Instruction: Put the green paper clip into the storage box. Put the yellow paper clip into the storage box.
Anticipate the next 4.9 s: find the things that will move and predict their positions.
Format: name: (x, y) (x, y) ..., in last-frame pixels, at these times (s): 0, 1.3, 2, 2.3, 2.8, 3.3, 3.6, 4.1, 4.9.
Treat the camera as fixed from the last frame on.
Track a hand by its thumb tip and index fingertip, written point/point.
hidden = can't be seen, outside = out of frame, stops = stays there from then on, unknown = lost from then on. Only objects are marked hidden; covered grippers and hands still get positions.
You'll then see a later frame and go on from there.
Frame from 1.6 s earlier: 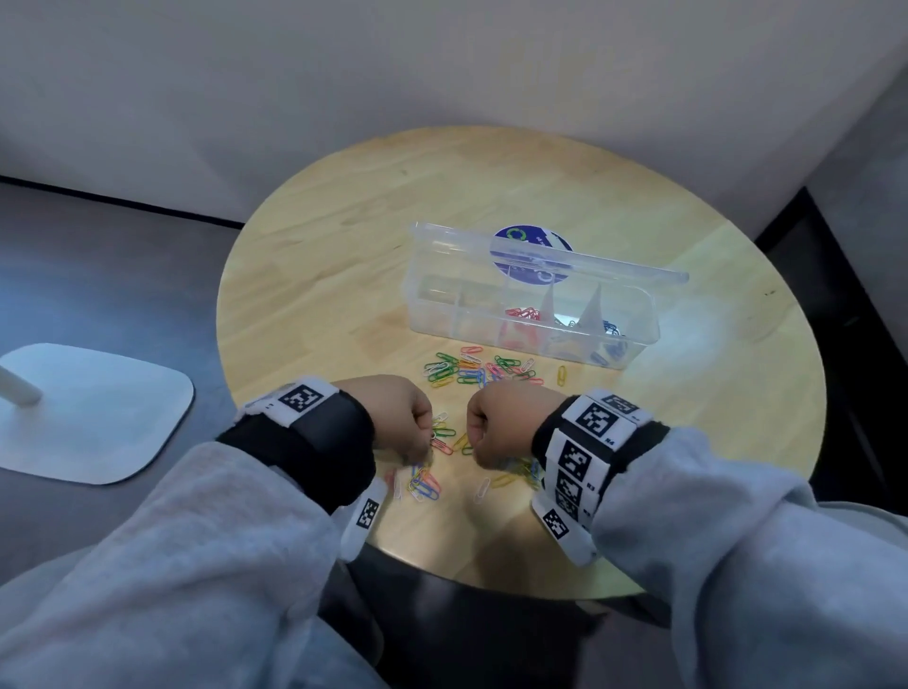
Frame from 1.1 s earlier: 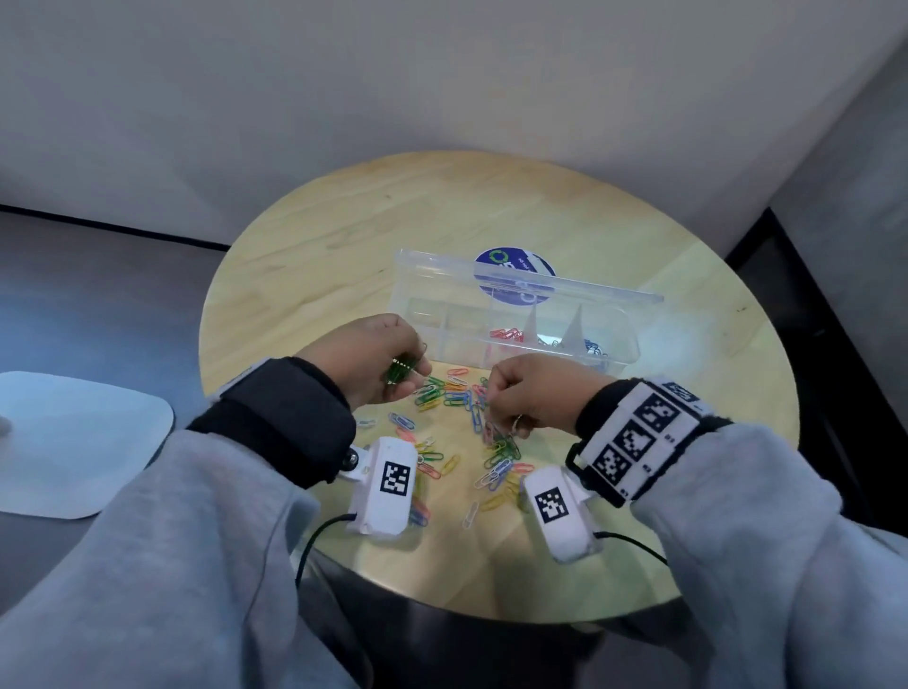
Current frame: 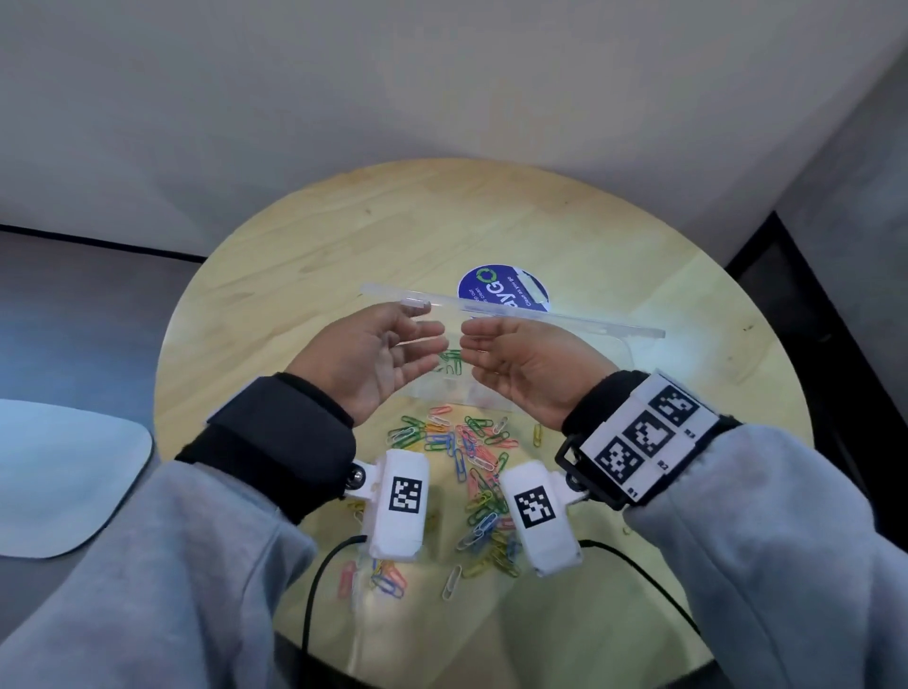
left hand: (414, 327)/(437, 313) (374, 513)/(371, 509) (367, 508)/(369, 499) (372, 497)/(363, 492) (367, 431)/(383, 445) (399, 505)/(415, 495) (394, 504)/(404, 498) (409, 471)/(404, 476) (391, 517)/(380, 507)
right hand: (479, 357)/(457, 328) (503, 513)/(478, 501) (473, 493)/(474, 492) (476, 491)/(457, 482) (480, 528)/(474, 518) (456, 534)/(448, 530) (478, 512)/(480, 514) (509, 512)/(485, 520) (492, 567)/(501, 552)

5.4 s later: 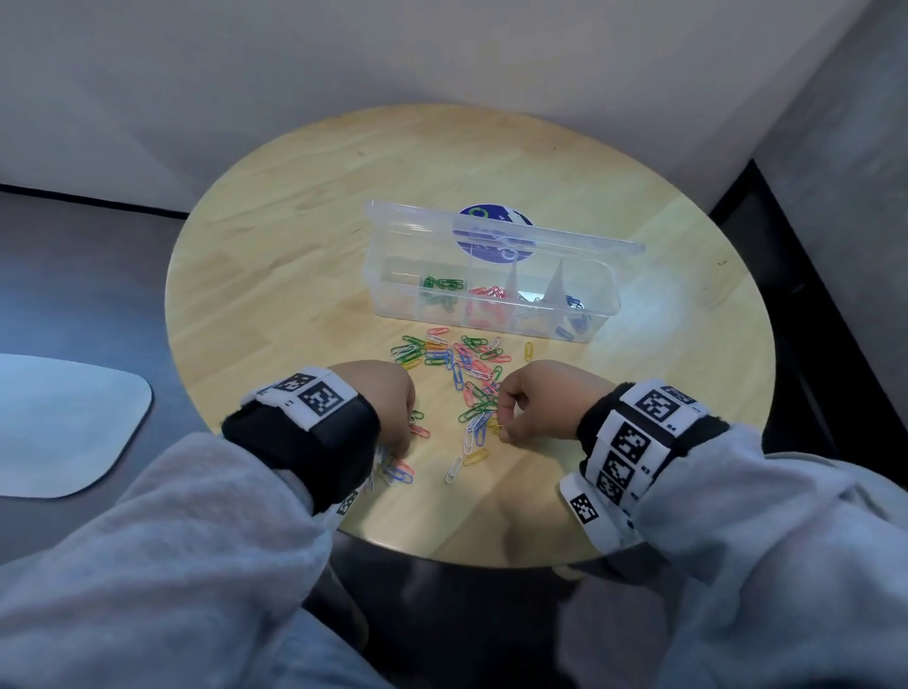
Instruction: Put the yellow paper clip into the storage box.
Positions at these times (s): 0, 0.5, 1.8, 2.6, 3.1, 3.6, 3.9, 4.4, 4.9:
bunch of yellow paper clips: hidden hidden hidden hidden (494, 375) (473, 356) (460, 343) (436, 322) (381, 321)
bunch of yellow paper clips: hidden hidden (562, 387) hidden hidden (627, 378) (631, 367) hidden hidden
left hand: (401, 447)/(400, 436) (407, 424)/(405, 425) (480, 449)/(483, 440) (498, 403)/(492, 394) (512, 361)/(533, 363) (572, 420)/(545, 408) (559, 424)/(541, 418) (463, 308)/(466, 305) (398, 308)/(399, 299)
right hand: (500, 431)/(503, 425) (498, 433)/(505, 424) (552, 376)/(536, 364) (603, 411)/(614, 397) (613, 426)/(620, 424) (611, 371)/(623, 358) (630, 353)/(627, 350) (557, 366)/(551, 355) (551, 361)/(543, 360)

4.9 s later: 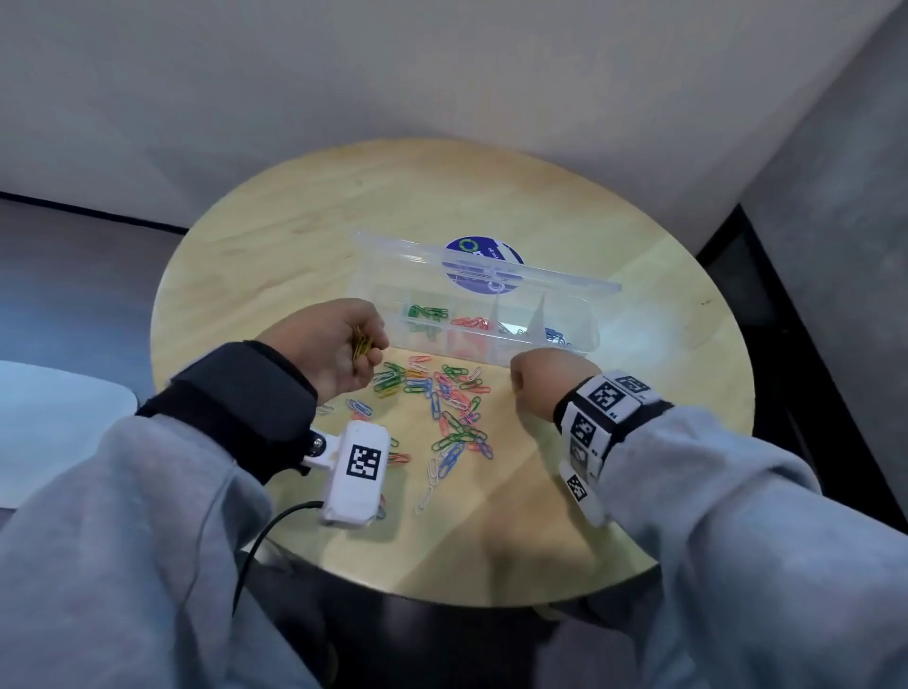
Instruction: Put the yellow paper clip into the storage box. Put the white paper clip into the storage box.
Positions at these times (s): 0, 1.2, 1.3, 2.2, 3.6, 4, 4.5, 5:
bunch of yellow paper clips: (360, 347) (381, 288) (381, 305) stops
bunch of yellow paper clips: hidden (405, 292) (387, 307) stops
left hand: (375, 336)/(376, 328) (357, 247)/(379, 235) (351, 240)/(359, 247) (361, 425)/(375, 406) (376, 429)/(372, 416) (386, 443)/(379, 440) (385, 413)/(377, 407) (326, 349)/(334, 347)
right hand: (528, 393)/(522, 392) (412, 298)/(402, 289) (405, 300)/(391, 276) (445, 455)/(438, 442) (425, 472)/(430, 461) (433, 468)/(442, 463) (476, 433)/(477, 428) (489, 396)/(477, 400)

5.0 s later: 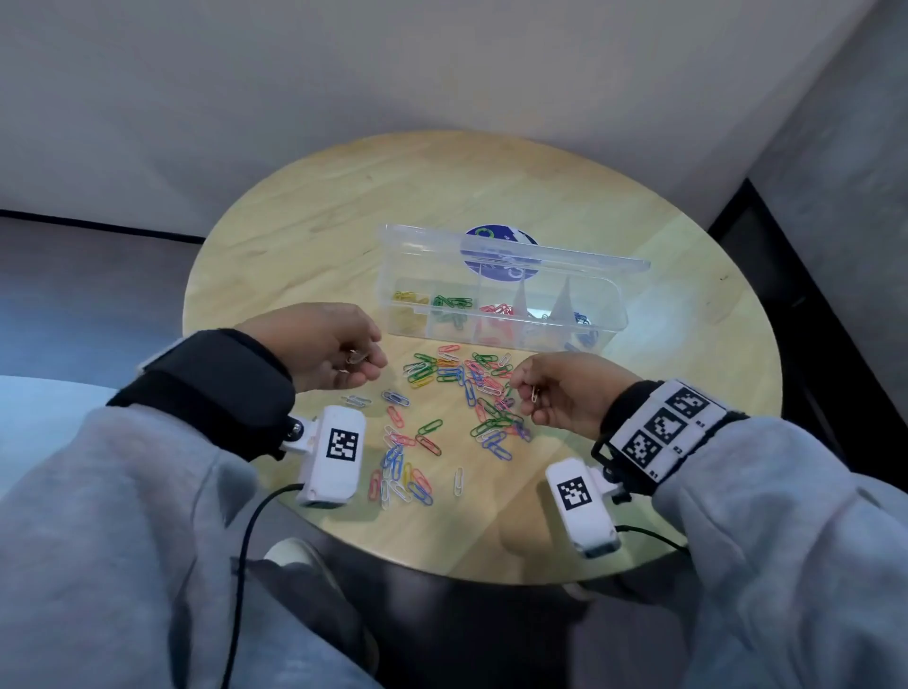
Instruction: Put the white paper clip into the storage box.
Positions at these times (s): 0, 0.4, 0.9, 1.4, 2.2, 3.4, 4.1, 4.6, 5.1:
bunch of white paper clips: (350, 361) hidden hidden hidden (328, 354) hidden hidden hidden (373, 373)
bunch of white paper clips: (536, 396) (530, 401) (522, 406) (515, 412) hidden hidden hidden hidden hidden
left hand: (365, 341)/(375, 338) (349, 379)/(356, 371) (351, 413)/(358, 403) (346, 401)/(355, 407) (341, 335)/(344, 345) (354, 362)/(365, 367) (394, 416)/(372, 409) (392, 404)/(384, 408) (377, 367)/(381, 365)
right hand: (524, 380)/(515, 384) (498, 391)/(491, 384) (499, 393)/(500, 396) (496, 406)/(493, 402) (368, 501)/(406, 477) (439, 459)/(446, 462) (478, 423)/(468, 411) (465, 494)/(459, 476) (482, 450)/(482, 449)

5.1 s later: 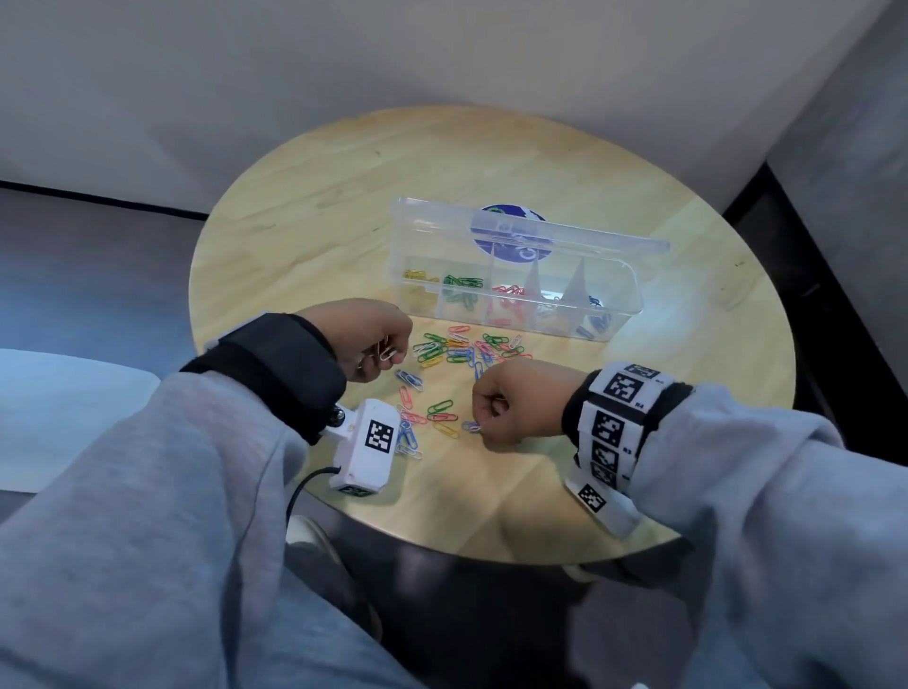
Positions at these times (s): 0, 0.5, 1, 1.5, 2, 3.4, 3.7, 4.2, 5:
bunch of white paper clips: (384, 351) hidden hidden hidden hidden (495, 297) (542, 281) (547, 287) (554, 298)
bunch of white paper clips: hidden (530, 385) (540, 385) (541, 376) (543, 373) (605, 298) (580, 287) (572, 291) (560, 298)
left hand: (389, 345)/(393, 343) (408, 360)/(393, 361) (407, 385)/(414, 376) (411, 384)/(422, 374) (418, 388)/(418, 380) (490, 302)/(525, 281) (530, 293)/(552, 263) (554, 262)/(574, 242) (516, 430)/(515, 416)
right hand: (493, 431)/(494, 430) (506, 380)/(509, 379) (523, 378)/(524, 378) (534, 370)/(509, 369) (530, 355)/(523, 362) (619, 310)/(584, 282) (594, 287)/(571, 264) (608, 287)/(603, 265) (538, 418)/(550, 411)

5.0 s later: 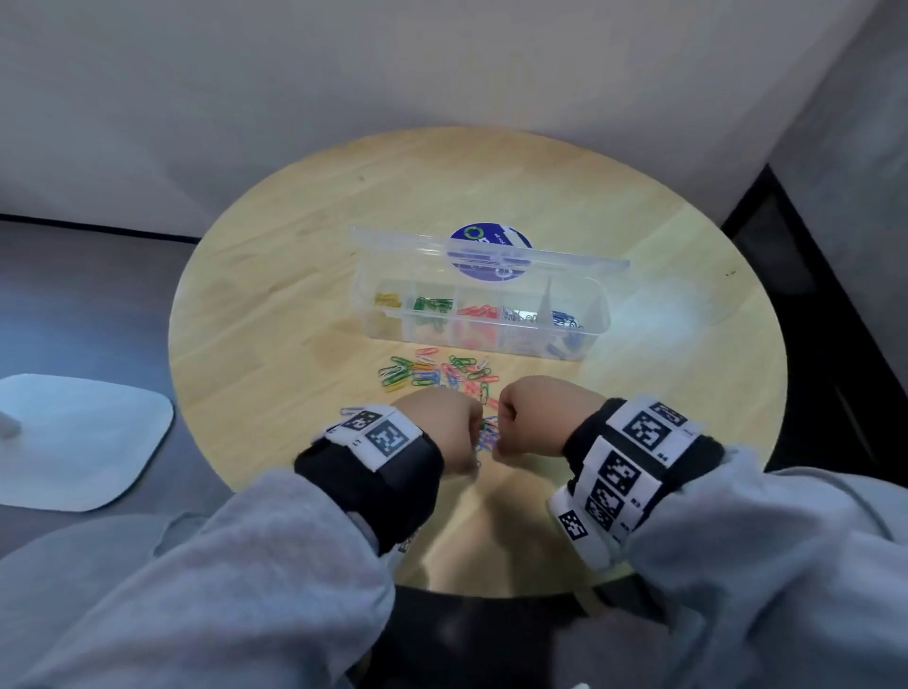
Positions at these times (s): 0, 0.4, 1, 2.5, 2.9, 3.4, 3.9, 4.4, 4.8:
blue paper clip: hidden hidden hidden (472, 474) (472, 475) (438, 399) hidden hidden hidden
left hand: (474, 455)/(474, 440) (470, 459)/(461, 453) (461, 469)/(456, 464) (461, 477)/(471, 454) (468, 474)/(468, 469) (440, 415)/(425, 389) (342, 381)/(333, 388) (335, 419)/(343, 418) (347, 418)/(333, 414)
right hand: (498, 442)/(510, 435) (497, 432)/(503, 428) (529, 421)/(535, 420) (531, 419)/(518, 412) (533, 416)/(522, 410) (531, 413)/(522, 403) (508, 420)/(493, 419) (490, 422)/(483, 422) (490, 435)/(499, 433)

